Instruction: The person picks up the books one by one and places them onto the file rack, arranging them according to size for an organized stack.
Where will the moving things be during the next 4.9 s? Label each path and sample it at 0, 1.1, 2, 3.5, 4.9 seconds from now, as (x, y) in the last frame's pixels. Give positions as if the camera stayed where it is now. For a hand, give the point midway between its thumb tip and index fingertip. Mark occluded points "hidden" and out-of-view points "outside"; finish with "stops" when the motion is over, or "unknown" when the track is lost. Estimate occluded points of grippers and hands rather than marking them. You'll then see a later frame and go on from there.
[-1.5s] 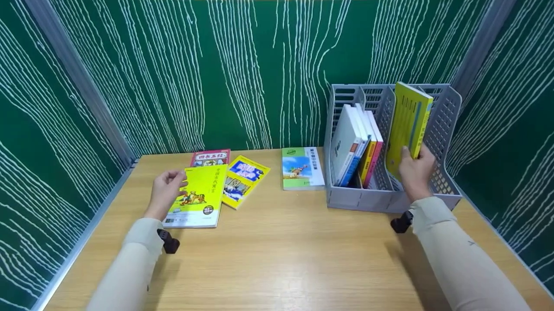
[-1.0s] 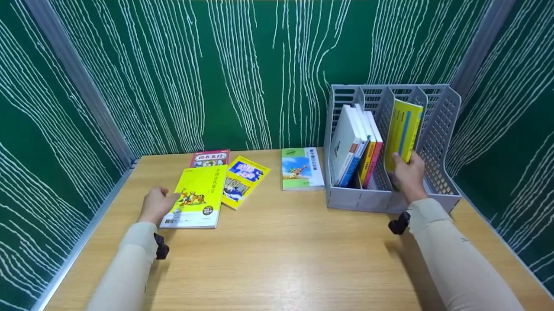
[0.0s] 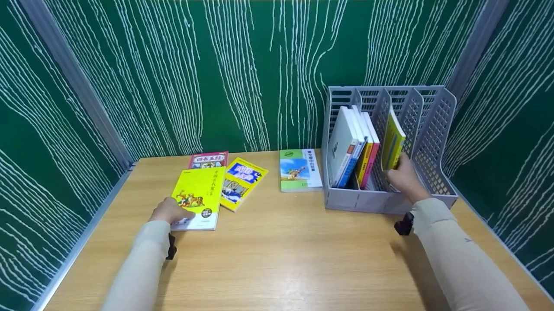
lime-yellow book with tiger picture: (197, 199) (196, 197) (197, 188) (250, 151) (303, 172)
left hand: (196, 208) (187, 206) (190, 192) (246, 178) (291, 203)
right hand: (400, 159) (413, 137) (415, 118) (336, 157) (323, 163)

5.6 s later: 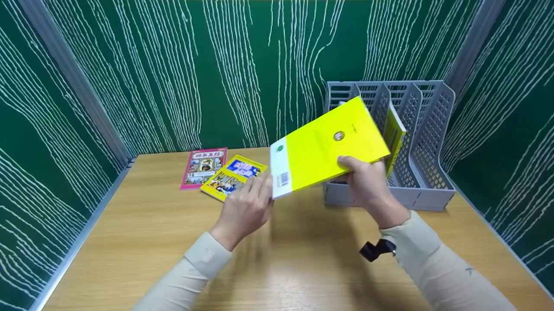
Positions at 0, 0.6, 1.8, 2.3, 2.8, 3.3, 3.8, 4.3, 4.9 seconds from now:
lime-yellow book with tiger picture: (327, 148) (384, 116) (459, 99) (428, 120) (411, 135) (401, 141) stops
left hand: (285, 186) (264, 178) (235, 182) (232, 183) (227, 181) (226, 185) (230, 189) (237, 194) (238, 187)
right hand: (354, 144) (411, 122) (460, 113) (437, 128) (418, 144) (410, 149) (403, 144) (403, 145) (414, 135)

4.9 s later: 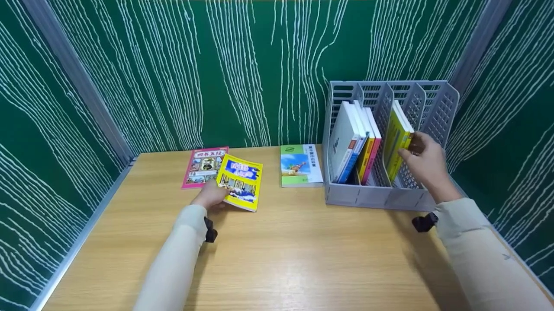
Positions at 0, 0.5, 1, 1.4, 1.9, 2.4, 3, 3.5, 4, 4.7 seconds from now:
yellow book with blue-purple pictures: (240, 182) (242, 179) (251, 170) (266, 158) (290, 154) (316, 163) (316, 166) (331, 156) (374, 137) (449, 118)
left hand: (239, 186) (242, 182) (249, 174) (262, 173) (279, 180) (299, 189) (302, 193) (298, 184) (274, 174) (247, 171)
right hand: (418, 136) (434, 127) (404, 138) (374, 148) (345, 157) (329, 162) (339, 160) (361, 152) (399, 137) (473, 123)

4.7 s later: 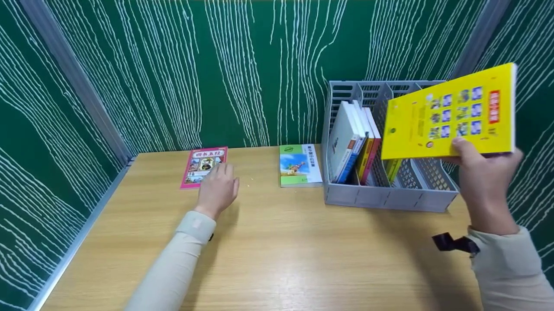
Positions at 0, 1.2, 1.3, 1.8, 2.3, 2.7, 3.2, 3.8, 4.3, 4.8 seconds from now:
yellow book with blue-purple pictures: (448, 118) (456, 136) (453, 137) (437, 146) (426, 145) (424, 146) (423, 147) (423, 145) (431, 147) (431, 147)
pink book: (204, 167) (204, 167) (204, 167) (206, 166) (207, 169) (209, 173) (213, 178) stops
left hand: (246, 171) (228, 180) (229, 180) (232, 184) (233, 190) (235, 197) (233, 201) (214, 191) stops
right hand: (473, 123) (474, 140) (471, 141) (456, 151) (442, 146) (436, 146) (433, 143) (443, 134) (449, 126) (425, 123)

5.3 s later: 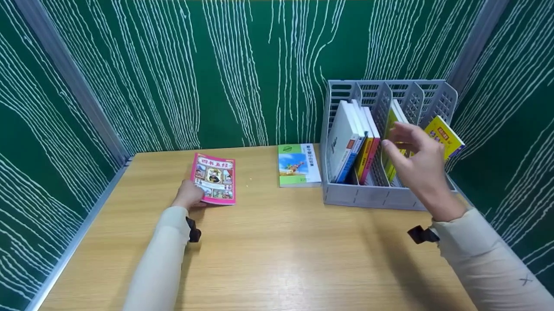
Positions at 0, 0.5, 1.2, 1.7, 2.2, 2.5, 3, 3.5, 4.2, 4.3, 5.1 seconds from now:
pink book: (214, 179) (216, 173) (242, 162) (268, 159) (292, 167) (305, 170) (308, 170) (320, 163) (359, 151) (367, 148) (433, 132)
left hand: (211, 188) (216, 179) (239, 173) (261, 177) (277, 190) (287, 192) (291, 195) (298, 186) (296, 177) (297, 177) (300, 182)
right hand: (399, 130) (369, 145) (342, 160) (329, 167) (318, 168) (318, 165) (330, 162) (348, 158) (386, 151) (395, 150) (468, 133)

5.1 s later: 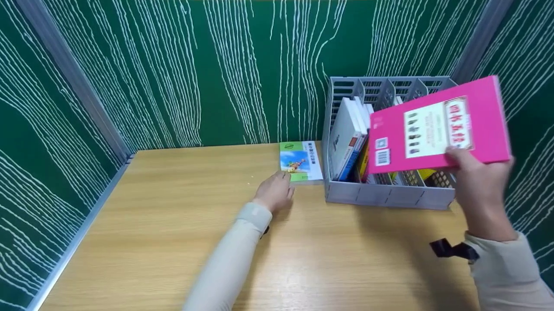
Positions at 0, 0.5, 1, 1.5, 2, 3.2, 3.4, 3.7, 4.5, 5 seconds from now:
pink book: (437, 130) (485, 122) (472, 128) (441, 141) (432, 144) (433, 145) (438, 144) stops
green and white book with sky picture: (300, 162) (300, 162) (303, 161) (301, 164) (293, 172) (290, 178) stops
left hand: (302, 180) (308, 183) (308, 184) (304, 195) (292, 195) (293, 188) (293, 189) (293, 188) (293, 186) (296, 178)
right hand: (473, 131) (520, 126) (488, 129) (458, 140) (449, 146) (463, 124) (462, 120) (452, 119) (409, 122) (382, 131)

